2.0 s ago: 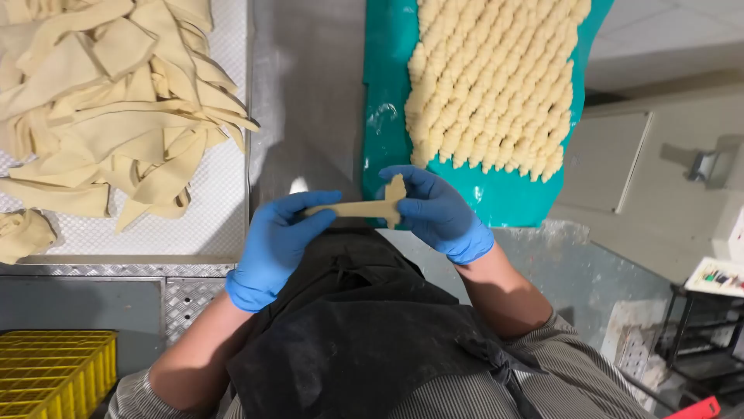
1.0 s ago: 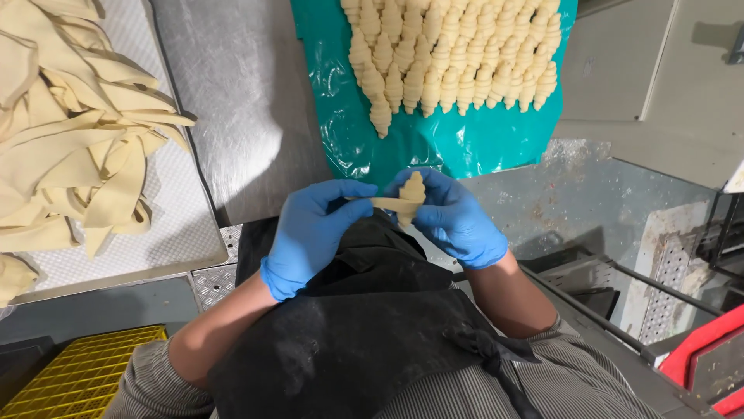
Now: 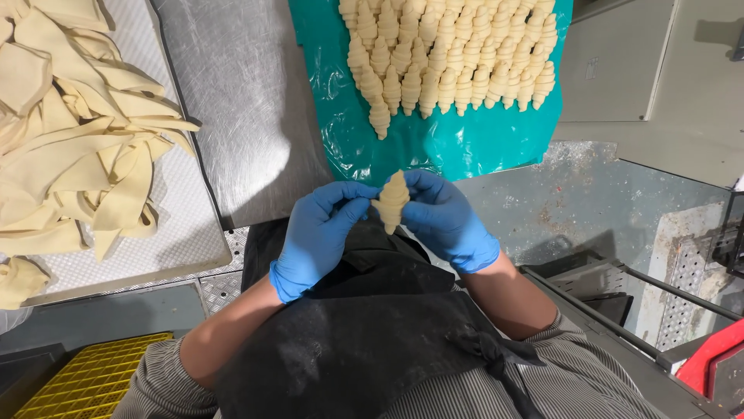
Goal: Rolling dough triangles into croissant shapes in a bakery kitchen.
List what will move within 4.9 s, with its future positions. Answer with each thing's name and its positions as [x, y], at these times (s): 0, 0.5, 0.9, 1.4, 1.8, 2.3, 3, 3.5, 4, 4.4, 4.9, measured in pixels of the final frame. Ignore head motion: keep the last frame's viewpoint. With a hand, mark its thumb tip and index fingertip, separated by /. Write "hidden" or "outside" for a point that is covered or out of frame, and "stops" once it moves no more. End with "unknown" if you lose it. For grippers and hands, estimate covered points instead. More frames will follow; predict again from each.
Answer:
dough triangle / croissant: [393, 201] [403, 117] [427, 114] stops
dough triangle / croissant: hidden hidden hidden [173, 215] [213, 191] [311, 151] [305, 144] [302, 146] [310, 149] [315, 149] [310, 137]
left hand: [365, 204]/[374, 193] [295, 195]/[299, 177] [142, 212]/[81, 194] [178, 230]/[170, 224] [210, 194]/[190, 187] [296, 192]/[290, 175] [342, 223]/[339, 180] [314, 204]/[305, 171] [305, 194]/[303, 193] [327, 221]/[322, 189] [316, 197]/[310, 163]
right hand: [402, 209]/[388, 184] [409, 119]/[415, 101] [386, 151]/[402, 102] [329, 185]/[318, 152] [303, 186]/[291, 167] [310, 128]/[302, 125] [282, 99]/[284, 104] [303, 129]/[297, 112] [343, 193]/[325, 179] [336, 218]/[328, 186] [326, 198]/[319, 160]

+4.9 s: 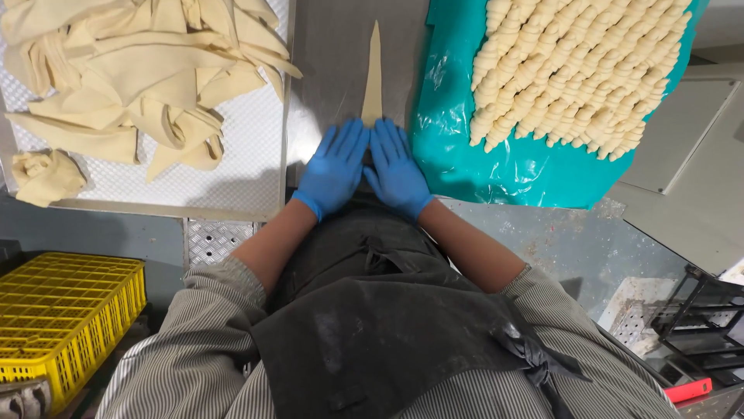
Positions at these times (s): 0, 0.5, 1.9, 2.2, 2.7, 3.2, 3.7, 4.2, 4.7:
dough triangle / croissant: [372, 105] [368, 100] [465, 184] [473, 183] [483, 182] [469, 193] [535, 125] [525, 130] [525, 130]
left hand: [358, 167]/[364, 131] [338, 167]/[317, 125] [421, 194]/[430, 174] [432, 187]/[443, 167] [439, 180]/[448, 166] [458, 185]/[452, 154] [347, 97]/[341, 74] [128, 39]/outside [144, 78]/[92, 42]
right hand: [366, 171]/[374, 131] [370, 127]/[360, 100] [480, 198]/[451, 160] [489, 196]/[464, 156] [507, 192]/[486, 152] [486, 208]/[474, 174] [533, 131]/[550, 121] [506, 152]/[515, 137] [476, 154]/[481, 137]

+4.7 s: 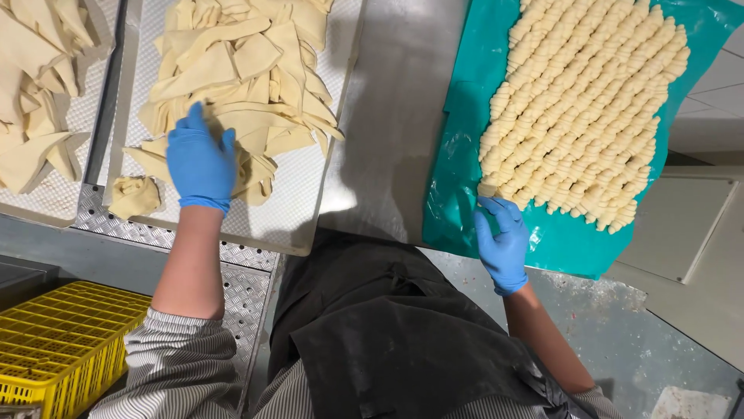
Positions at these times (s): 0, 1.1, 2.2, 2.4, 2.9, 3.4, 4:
dough triangle / croissant: [214, 123] [393, 164] [396, 170] [396, 169] [406, 163] [408, 168] [393, 167]
left hand: [230, 133]/[205, 107] [387, 186]/[380, 163] [384, 218]/[392, 192] [379, 217]/[390, 191] [386, 208]/[398, 182] [390, 208]/[400, 182] [389, 187]/[380, 157]
right hand: [477, 215]/[481, 201] [401, 183]/[399, 178] [384, 232]/[394, 199] [386, 231]/[398, 199] [396, 217]/[406, 186] [402, 216]/[408, 186] [391, 184]/[390, 168]

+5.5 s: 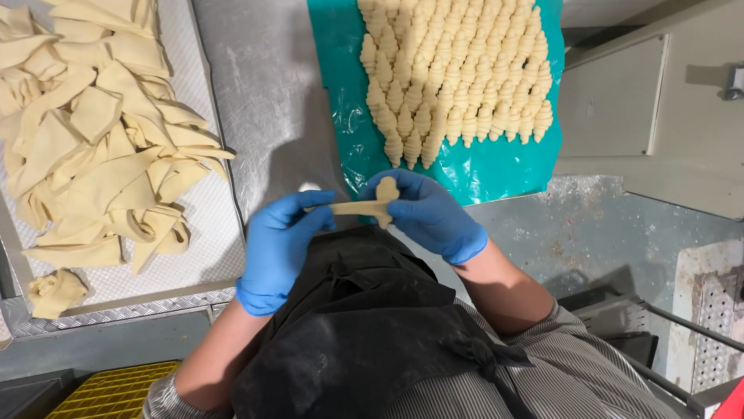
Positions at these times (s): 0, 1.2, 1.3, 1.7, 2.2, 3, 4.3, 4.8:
dough triangle / croissant: [382, 204] [383, 211] [380, 212] [454, 160] [441, 149] [448, 155] stops
dough triangle / croissant: hidden hidden hidden hidden hidden hidden [314, 173] [298, 165]
left hand: [327, 215]/[333, 200] [345, 214]/[351, 202] [353, 215]/[358, 205] [366, 192]/[363, 173] [285, 175]/[280, 161] [186, 101]/[121, 78] [288, 190]/[298, 186] [298, 220]/[290, 199]
right hand: [387, 209]/[372, 183] [393, 214]/[376, 192] [391, 218]/[375, 194] [453, 171]/[453, 153] [415, 174]/[440, 138] [414, 196]/[417, 173] [325, 170]/[317, 159] [325, 214]/[318, 198]

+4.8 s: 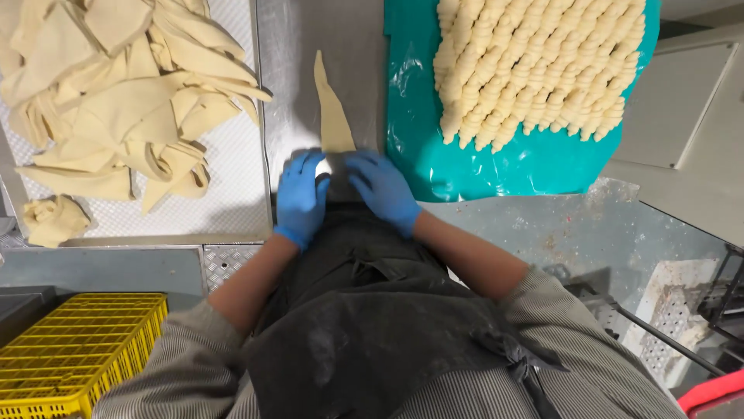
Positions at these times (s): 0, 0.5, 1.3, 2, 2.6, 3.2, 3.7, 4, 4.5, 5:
dough triangle / croissant: [334, 120] [331, 138] [330, 133] [328, 107] [325, 114] [329, 118] [330, 108] [319, 88] [374, 169] [490, 222]
left hand: [324, 182]/[320, 157] [322, 180]/[330, 167] [336, 188]/[337, 158] [364, 190]/[355, 147] [335, 178]/[340, 148] [323, 161]/[326, 148] [317, 154]/[312, 121] [304, 189]/[289, 154] [348, 181]/[356, 162] [423, 214]/[432, 198]
right hand: [353, 179]/[349, 161] [359, 180]/[343, 162] [349, 182]/[344, 153] [315, 45]/[315, 24] [347, 145]/[344, 128] [344, 174]/[340, 144] [338, 165]/[329, 132] [331, 129]/[317, 95] [387, 164]/[371, 144] [498, 233]/[475, 200]

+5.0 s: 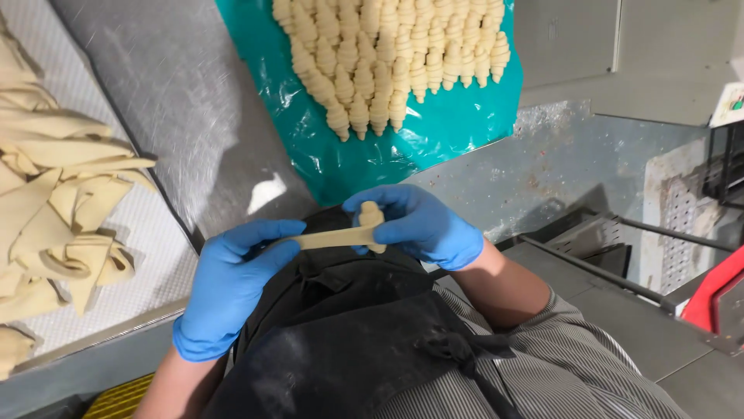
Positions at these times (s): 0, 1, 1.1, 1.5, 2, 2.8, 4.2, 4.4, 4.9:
dough triangle / croissant: [369, 228] [400, 210] [389, 208] [367, 210] [363, 205] [426, 104] [405, 110] stops
left hand: [294, 246]/[302, 226] [323, 227]/[327, 206] [331, 228]/[336, 208] [327, 224]/[330, 207] [331, 224]/[332, 211] [391, 136]/[404, 109] [33, 164]/[18, 148] [45, 163]/[26, 131] [48, 149]/[47, 116]
right hand: [377, 238]/[351, 210] [406, 224]/[381, 193] [394, 227]/[367, 194] [377, 224]/[348, 197] [376, 215]/[351, 186] [423, 109]/[429, 96] [387, 150]/[391, 123] [362, 154]/[358, 122] [359, 164]/[352, 137]

